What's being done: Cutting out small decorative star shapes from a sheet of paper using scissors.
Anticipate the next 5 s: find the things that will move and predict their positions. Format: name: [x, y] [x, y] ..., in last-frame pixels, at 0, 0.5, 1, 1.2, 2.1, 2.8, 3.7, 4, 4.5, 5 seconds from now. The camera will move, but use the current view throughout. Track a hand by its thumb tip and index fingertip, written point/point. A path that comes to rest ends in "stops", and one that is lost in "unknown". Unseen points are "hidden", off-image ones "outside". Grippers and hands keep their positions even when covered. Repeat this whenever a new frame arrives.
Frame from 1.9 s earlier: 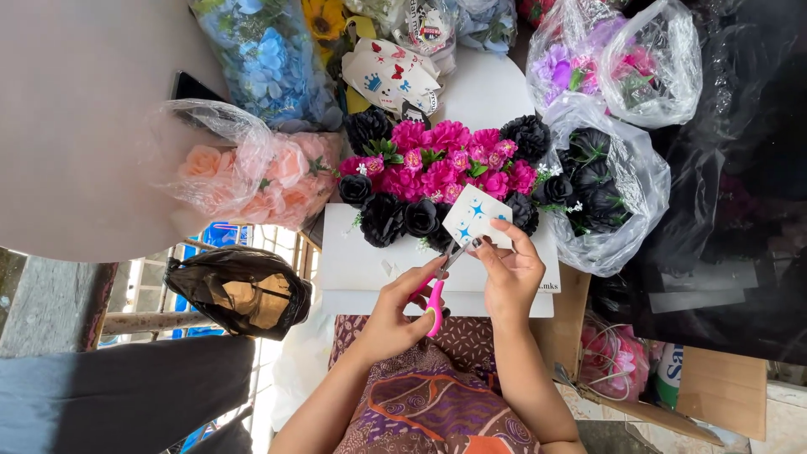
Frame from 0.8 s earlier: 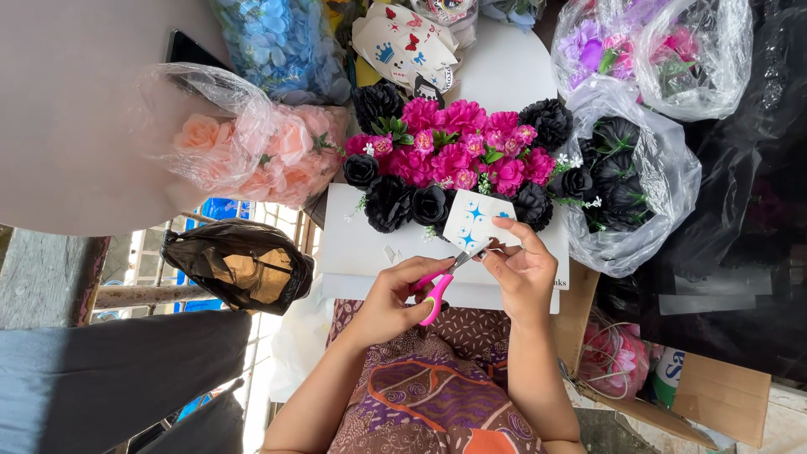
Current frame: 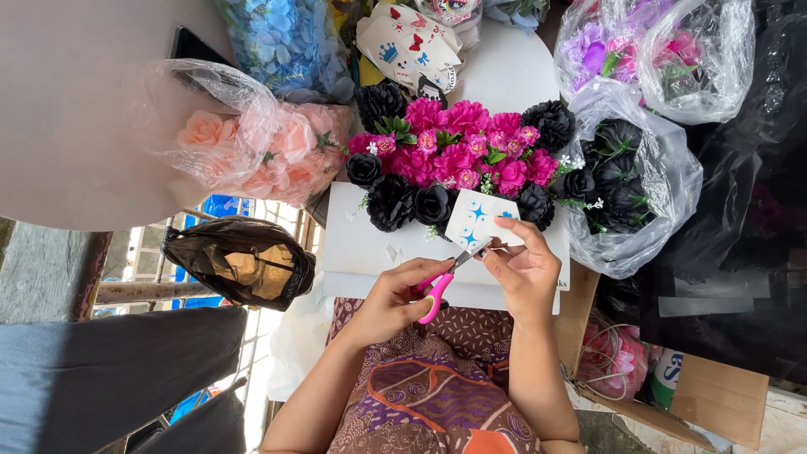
white sticker sheet with blue stars and bow: [480, 221] [473, 224] [475, 222] [475, 231] [489, 235] [487, 234] [501, 236] [498, 236] [494, 235] [489, 236]
right hand: [482, 250]/[498, 221] [474, 252]/[489, 222] [476, 250]/[490, 222] [483, 250]/[490, 229] [475, 248]/[490, 241] [470, 246]/[486, 234] [486, 240]/[505, 237] [483, 242]/[502, 240] [478, 239]/[497, 237] [475, 239]/[494, 235]

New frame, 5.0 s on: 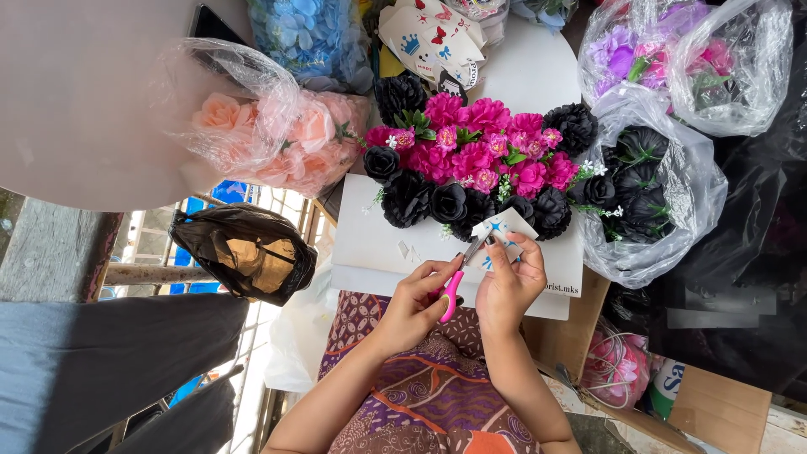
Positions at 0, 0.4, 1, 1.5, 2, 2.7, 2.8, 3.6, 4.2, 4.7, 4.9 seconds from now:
pink-handled scissors: [458, 274] [456, 274] [454, 271] [457, 269] [459, 267] [446, 274] [447, 272] [445, 271] [437, 279] [417, 236] [416, 235]
white sticker sheet with blue stars and bow: [503, 238] [497, 240] [493, 240] [493, 239] [495, 237] [498, 239] [495, 239] [487, 244] [489, 240] [461, 249] [456, 251]
left hand: [448, 302]/[462, 259] [448, 300]/[460, 256] [447, 298]/[459, 252] [450, 297]/[462, 252] [451, 294]/[463, 246] [434, 303]/[449, 259] [435, 301]/[451, 257] [432, 300]/[448, 257] [432, 308]/[443, 250] [426, 266]/[411, 212] [425, 266]/[409, 210]
right hand: [489, 240]/[508, 238] [482, 244]/[501, 240] [479, 246]/[497, 240] [478, 245]/[495, 240] [480, 244]/[498, 238] [475, 248]/[498, 232] [471, 253]/[495, 235] [468, 255]/[493, 242] [468, 250]/[492, 237] [448, 251]/[461, 249] [446, 250]/[459, 248]

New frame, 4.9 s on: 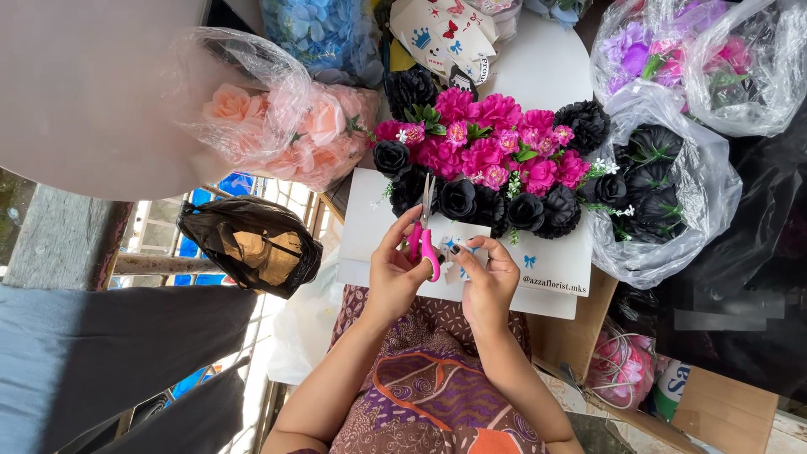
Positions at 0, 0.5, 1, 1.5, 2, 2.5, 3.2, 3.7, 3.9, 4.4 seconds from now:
pink-handled scissors: [425, 232] [413, 237] [400, 228] [420, 249] [444, 271] [443, 270] [444, 270] [446, 270] [446, 270] [445, 277]
white sticker sheet with blue stars and bow: [464, 248] [486, 240] [479, 240] [484, 236] [487, 238] [488, 238] [489, 239] [487, 240] [487, 240] [495, 237]
left hand: [433, 263]/[419, 207] [414, 263]/[405, 218] [402, 252]/[395, 213] [425, 277]/[420, 227] [434, 300]/[448, 251] [430, 299]/[450, 252] [433, 300]/[454, 257] [434, 298]/[452, 252] [436, 298]/[451, 251] [433, 303]/[451, 258]
right hand: [454, 248]/[467, 245] [475, 237]/[491, 232] [476, 242]/[480, 225] [467, 250]/[483, 228] [470, 250]/[488, 232] [473, 253]/[493, 238] [470, 249]/[489, 235] [476, 247]/[489, 237] [474, 244]/[487, 239] [483, 239]/[496, 234]

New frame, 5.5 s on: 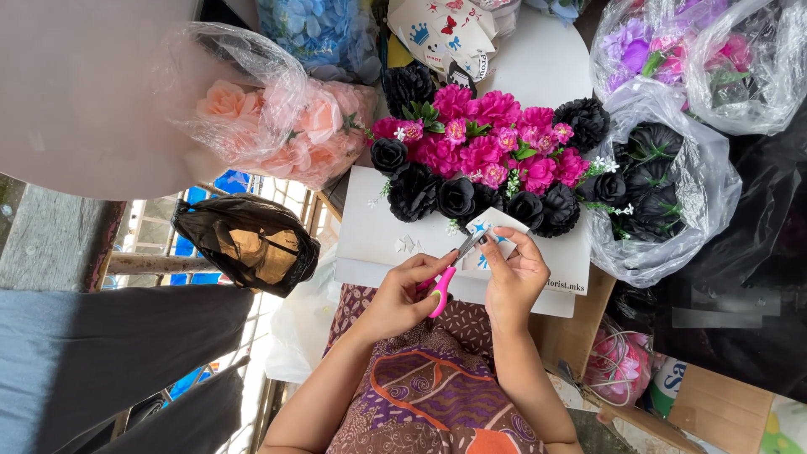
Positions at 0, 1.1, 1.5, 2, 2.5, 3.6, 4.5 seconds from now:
pink-handled scissors: [448, 271] [446, 268] [447, 266] [444, 265] [437, 270] [431, 275] [431, 275]
white sticker sheet with blue stars and bow: [494, 236] [484, 236] [481, 236] [478, 237] [476, 240] [478, 245] [479, 235]
left hand: [437, 297]/[452, 253] [438, 296]/[452, 251] [439, 294]/[450, 247] [438, 292]/[449, 245] [431, 293]/[443, 245] [420, 294]/[441, 258] [421, 298]/[441, 250]
right hand: [479, 238]/[495, 231] [471, 241]/[486, 231] [469, 243]/[485, 231] [465, 240]/[480, 231] [465, 241]/[479, 218] [468, 250]/[470, 228] [484, 240]/[486, 219]

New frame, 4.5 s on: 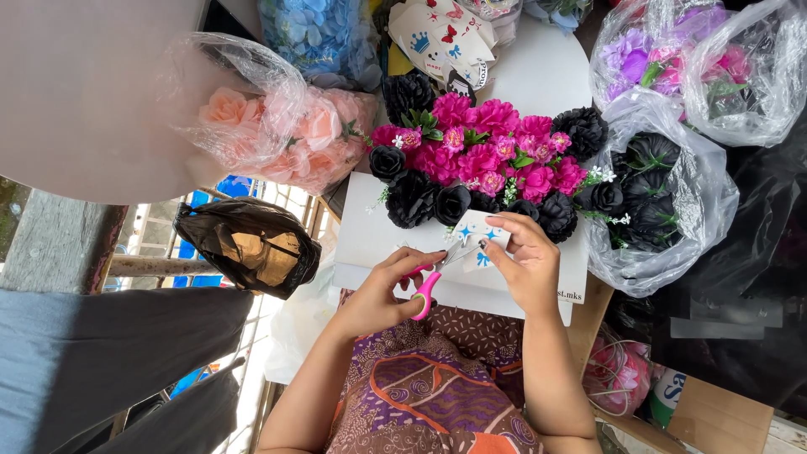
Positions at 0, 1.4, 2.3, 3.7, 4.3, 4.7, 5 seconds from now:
pink-handled scissors: [431, 277] [455, 268] [469, 249] [484, 167] [494, 142] [491, 142] [488, 146]
white sticker sheet with blue stars and bow: [479, 238] [487, 239] [505, 228] [521, 143] [529, 125] [525, 127] [521, 131]
left hand: [421, 300]/[441, 253] [446, 290]/[464, 243] [456, 269]/[482, 230] [472, 184]/[488, 158] [479, 157]/[499, 132] [474, 160]/[499, 136] [470, 162]/[496, 139]
right hand: [484, 243]/[486, 223] [474, 250]/[497, 215] [488, 238]/[509, 213] [522, 160]/[528, 132] [523, 143]/[526, 118] [520, 145]/[521, 118] [516, 148]/[518, 124]

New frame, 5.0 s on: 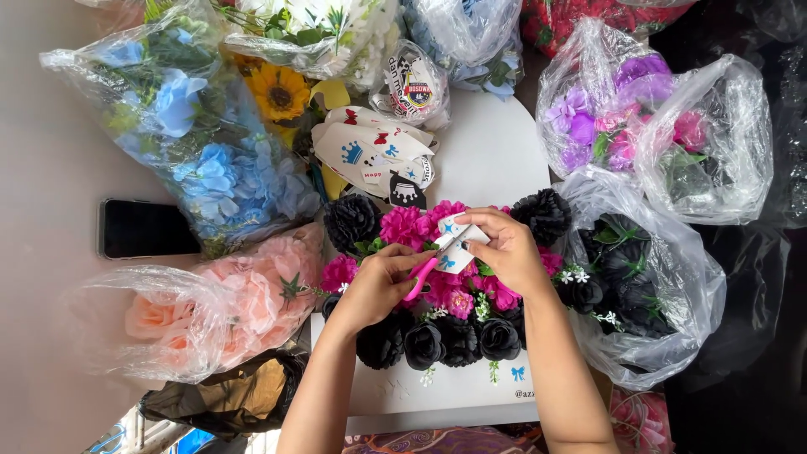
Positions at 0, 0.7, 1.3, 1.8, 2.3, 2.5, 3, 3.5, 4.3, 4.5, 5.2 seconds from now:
pink-handled scissors: [431, 262] [428, 258] [412, 265] [411, 222] [402, 222] [409, 221] [416, 255] [446, 278] stops
white sticker sheet with blue stars and bow: [460, 242] [456, 245] [456, 245] [437, 274] [439, 280] stops
small paper cutout with one blue star: hidden hidden [464, 206] [432, 241] [432, 241] [439, 243] [467, 228] [473, 226] [467, 228] [466, 227] [463, 240]
left hand: [418, 286]/[437, 252] [414, 283]/[433, 245] [395, 287]/[414, 246] [415, 246]/[406, 204] [405, 247]/[396, 200] [412, 248]/[405, 202] [420, 278]/[412, 216] [436, 308]/[453, 257] [438, 306]/[454, 260] [436, 305]/[454, 260] [427, 305]/[449, 262]
right hand: [463, 246]/[456, 222] [462, 249]/[456, 224] [466, 248]/[466, 219] [452, 274]/[443, 254] [455, 276]/[452, 261] [455, 259]/[456, 253] [478, 244]/[480, 235] [478, 248]/[488, 236] [470, 246]/[484, 241] [471, 247]/[484, 241] [477, 251]/[483, 245]

